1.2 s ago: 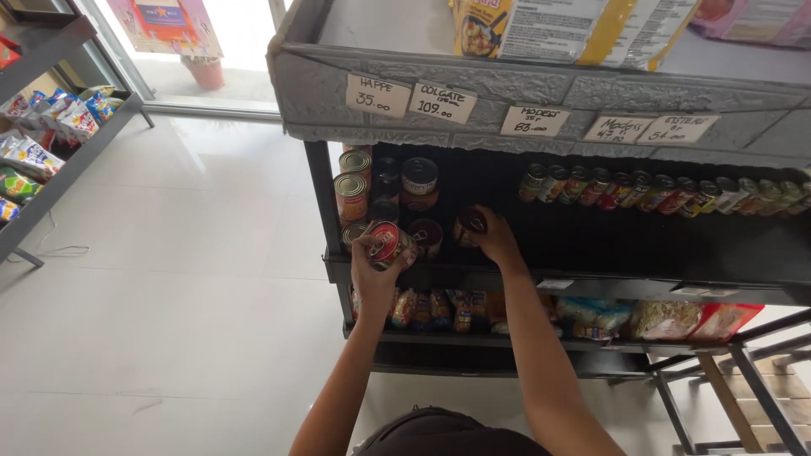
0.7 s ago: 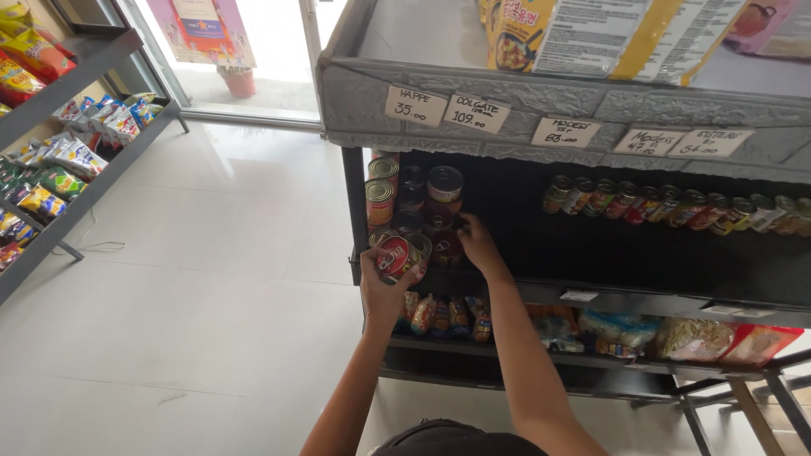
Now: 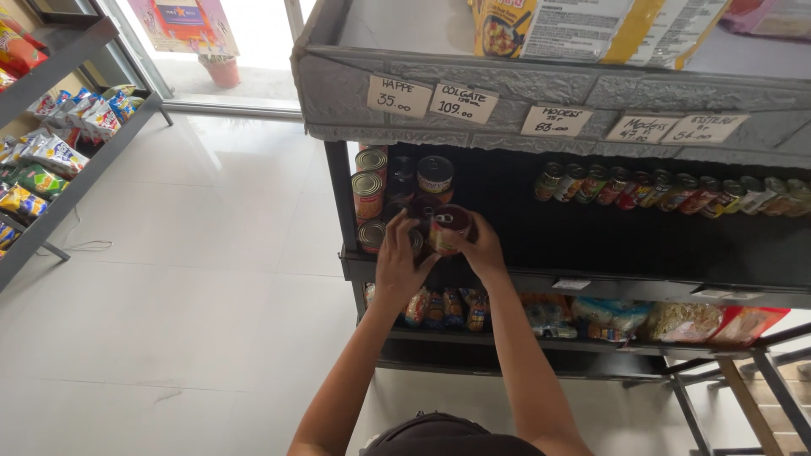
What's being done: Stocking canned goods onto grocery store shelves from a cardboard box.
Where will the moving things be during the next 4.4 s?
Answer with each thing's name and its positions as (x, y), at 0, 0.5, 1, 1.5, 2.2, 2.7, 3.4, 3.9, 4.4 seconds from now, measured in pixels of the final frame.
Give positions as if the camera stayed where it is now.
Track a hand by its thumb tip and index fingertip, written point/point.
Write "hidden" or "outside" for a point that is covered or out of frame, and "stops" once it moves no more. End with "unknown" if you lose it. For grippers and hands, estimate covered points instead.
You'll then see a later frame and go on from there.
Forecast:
dark red pull-tab can: (422, 212) (422, 212) (422, 212) (422, 212) (422, 212) hidden hidden (439, 220) (415, 218)
dark red pull-tab can: (449, 229) (419, 192) (402, 179) (398, 171) (394, 158) stops
dark red pull-tab can: hidden hidden hidden hidden (432, 240) (434, 198) (398, 182) stops
left hand: (438, 254)/(413, 221) (409, 258)/(400, 243) (409, 261)/(404, 248) (409, 258)/(406, 248) (408, 254)/(403, 246) (407, 257)/(402, 239) (408, 254)/(406, 246) (408, 254)/(407, 242) (416, 256)/(397, 220)
right hand: (442, 236)/(454, 216) (412, 197)/(427, 186) (407, 191)/(412, 166) (405, 180)/(409, 164) (428, 247)/(446, 222) (426, 203)/(461, 178) (419, 197)/(432, 176) (456, 221)/(455, 216) (434, 218)/(433, 213)

